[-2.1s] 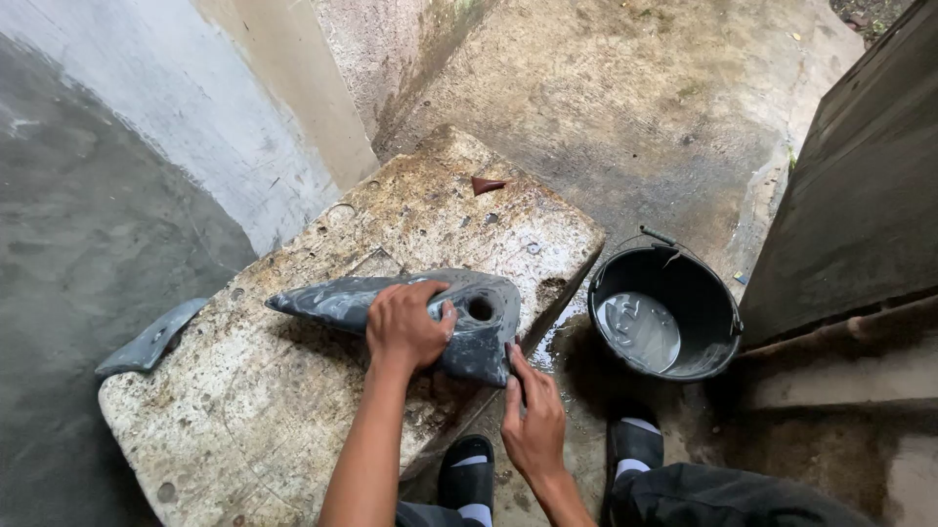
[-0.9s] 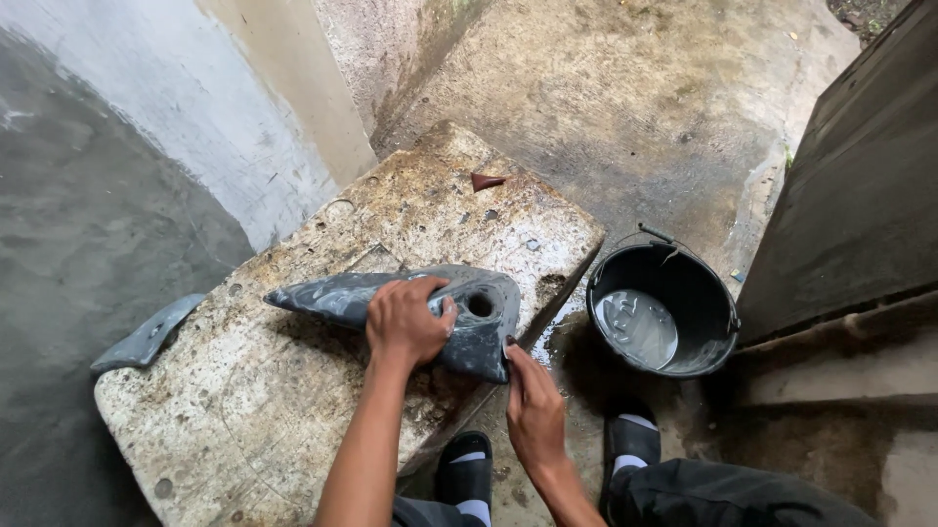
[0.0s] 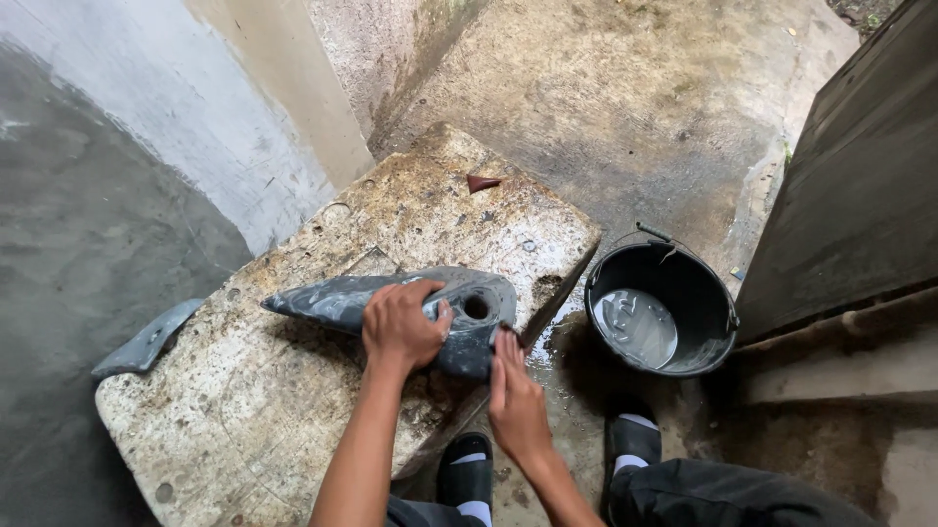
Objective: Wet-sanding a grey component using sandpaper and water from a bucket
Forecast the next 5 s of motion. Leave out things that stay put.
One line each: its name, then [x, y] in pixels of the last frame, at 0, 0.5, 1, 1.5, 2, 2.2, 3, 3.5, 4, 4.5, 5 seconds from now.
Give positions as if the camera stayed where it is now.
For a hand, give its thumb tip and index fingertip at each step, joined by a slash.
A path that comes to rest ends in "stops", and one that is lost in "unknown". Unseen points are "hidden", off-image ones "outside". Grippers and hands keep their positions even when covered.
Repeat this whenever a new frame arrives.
folded reddish-brown sandpaper: [506, 332] [515, 319] [518, 318] [518, 330] [518, 338] [513, 375] [513, 382] [514, 370] [518, 347] [518, 326] [516, 333]
right hand: [496, 363]/[503, 328] [500, 348]/[508, 319] [506, 348]/[509, 328] [509, 349]/[512, 336] [511, 361]/[512, 345] [505, 406]/[506, 379] [507, 413]/[507, 384] [508, 400]/[508, 372] [509, 376]/[511, 351] [505, 353]/[511, 333] [507, 360]/[508, 336]

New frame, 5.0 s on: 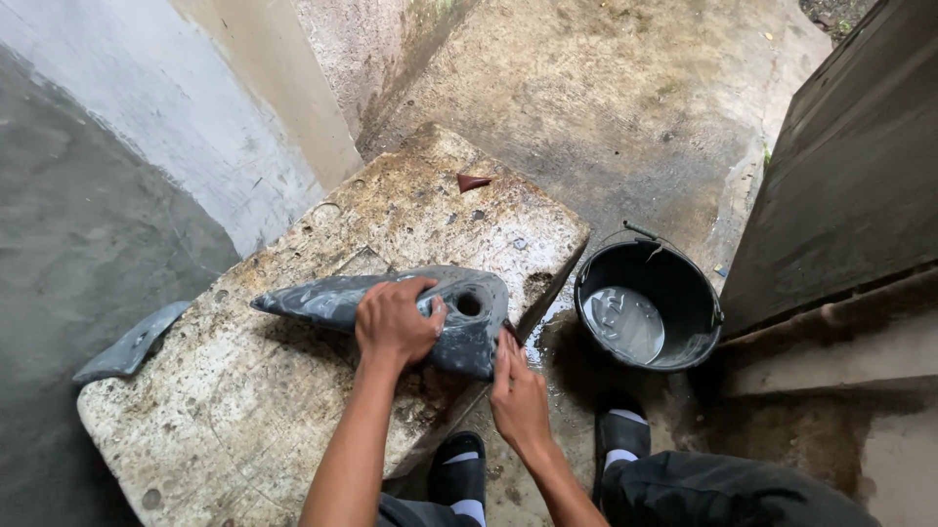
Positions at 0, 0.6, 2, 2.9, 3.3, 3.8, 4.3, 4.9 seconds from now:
folded reddish-brown sandpaper: [509, 329] [506, 357] [505, 362] [505, 370] [501, 379] [501, 369] [511, 352] [511, 359]
left hand: [434, 298]/[430, 286] [434, 299]/[430, 288] [446, 312]/[437, 284] stops
right hand: [500, 356]/[500, 332] [496, 385]/[493, 364] [482, 391]/[493, 363] [483, 396]/[488, 367] [478, 411]/[478, 379] [481, 395]/[483, 364] [501, 369]/[507, 346] [496, 377]/[503, 354]

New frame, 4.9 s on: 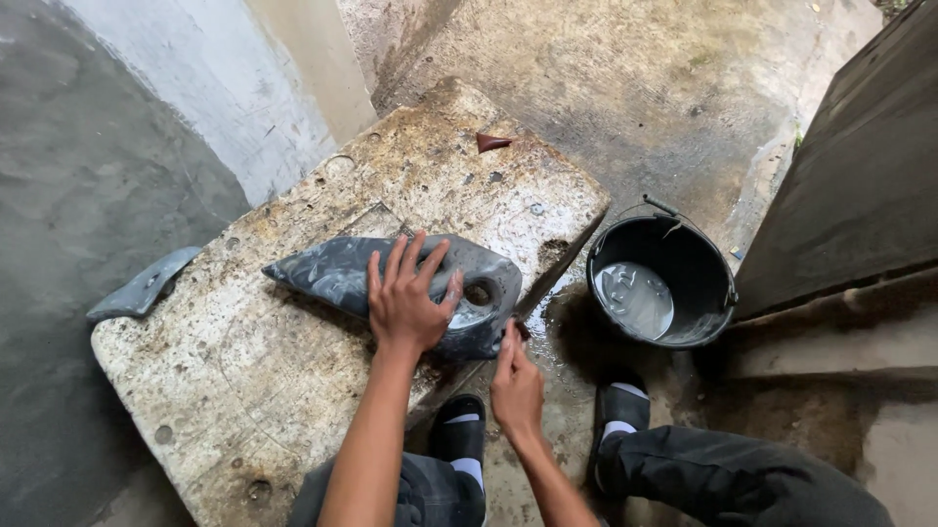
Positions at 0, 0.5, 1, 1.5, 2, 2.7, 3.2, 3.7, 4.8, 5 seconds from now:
folded reddish-brown sandpaper: [519, 328] [515, 342] [508, 357] [508, 346] [505, 355] [521, 319] [520, 328] [510, 340] [530, 295] [532, 290]
right hand: [504, 345]/[510, 322] [494, 364]/[502, 337] [486, 387]/[493, 358] [498, 377]/[505, 346] [492, 386]/[496, 357] [507, 348]/[512, 322] [506, 348]/[509, 323] [481, 379]/[487, 348] [503, 322]/[515, 295] [504, 319]/[514, 288]

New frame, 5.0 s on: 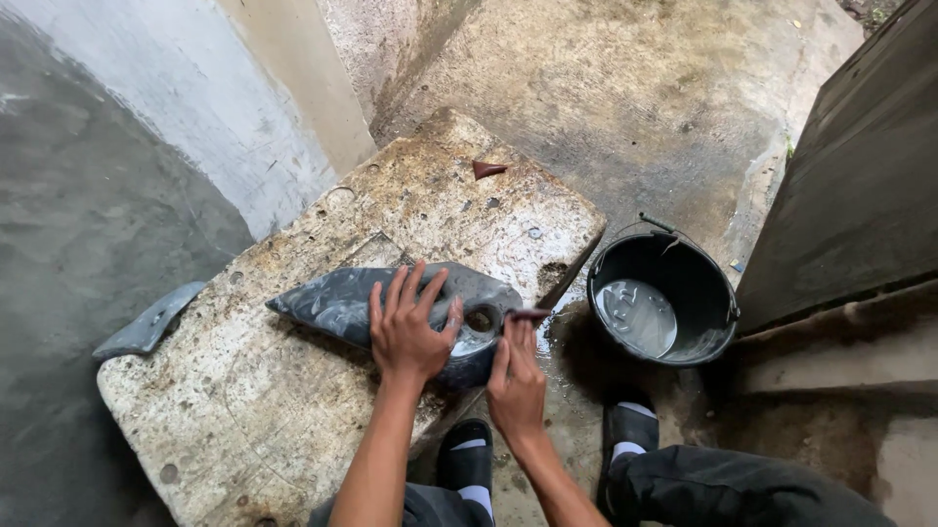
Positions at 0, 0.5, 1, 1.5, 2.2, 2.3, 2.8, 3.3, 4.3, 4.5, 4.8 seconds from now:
folded reddish-brown sandpaper: [528, 313] [523, 326] [519, 334] [520, 345] [526, 327] [530, 303] [530, 303] [532, 297] [532, 321] [509, 363] [521, 314]
right hand: [501, 344]/[510, 312] [504, 355]/[507, 325] [498, 364]/[500, 335] [498, 381]/[506, 349] [500, 361]/[509, 326] [509, 334]/[518, 304] [506, 331]/[513, 303] [507, 327]/[513, 300] [503, 352]/[513, 319] [484, 405]/[491, 370] [493, 353]/[495, 320]

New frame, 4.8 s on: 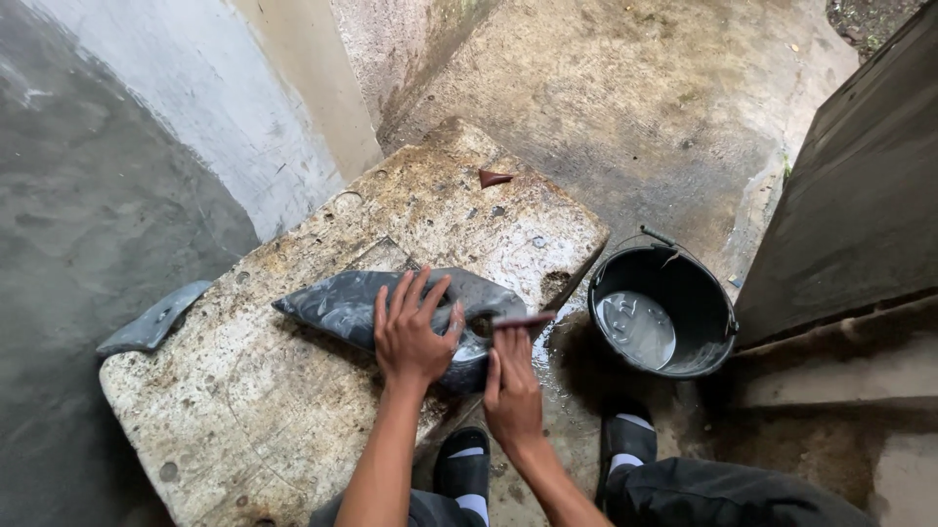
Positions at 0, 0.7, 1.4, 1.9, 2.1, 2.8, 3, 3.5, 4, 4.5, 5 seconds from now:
folded reddish-brown sandpaper: [523, 319] [521, 339] [531, 318] [534, 312] [512, 367] [530, 324] [519, 352] [509, 372] [505, 373] [508, 373] [541, 337]
right hand: [494, 356]/[498, 324] [494, 372]/[503, 340] [505, 349]/[513, 317] [507, 345]/[515, 314] [489, 404]/[493, 370] [508, 348]/[517, 321] [497, 382]/[505, 350] [485, 405]/[490, 372] [480, 403]/[486, 372] [480, 404]/[488, 375] [535, 354]/[543, 340]

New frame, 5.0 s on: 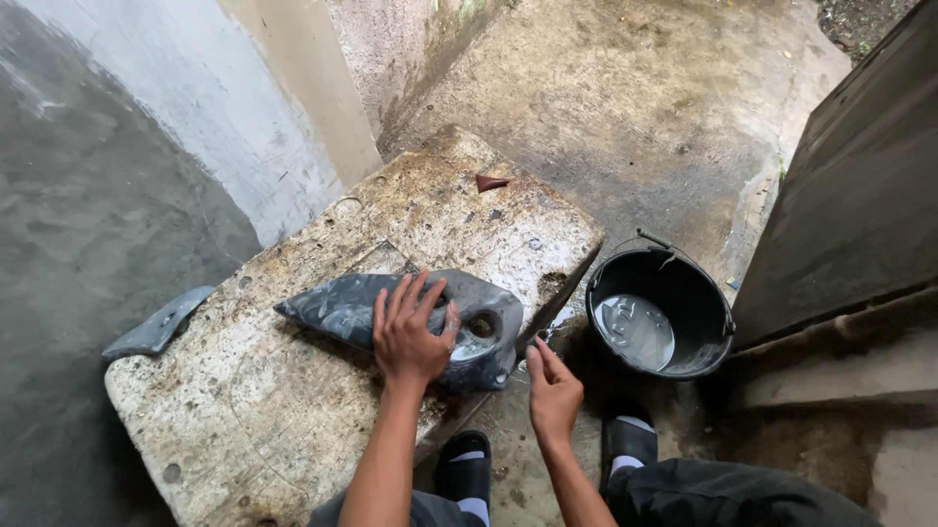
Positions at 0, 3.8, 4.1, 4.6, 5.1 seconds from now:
pointed grey component with holes: [410, 321] [401, 367] [461, 295] [472, 272] [472, 272]
folded reddish-brown sandpaper: [539, 338] [629, 284] [627, 271] [633, 260] [637, 251]
left hand: [449, 310]/[442, 286] [436, 385]/[410, 334] [504, 313]/[489, 265] [538, 339]/[548, 322] [536, 350]/[554, 309]
right hand: [533, 356]/[541, 342] [600, 262]/[586, 268] [568, 253]/[557, 271] [549, 254]/[565, 275] [623, 233]/[607, 250]

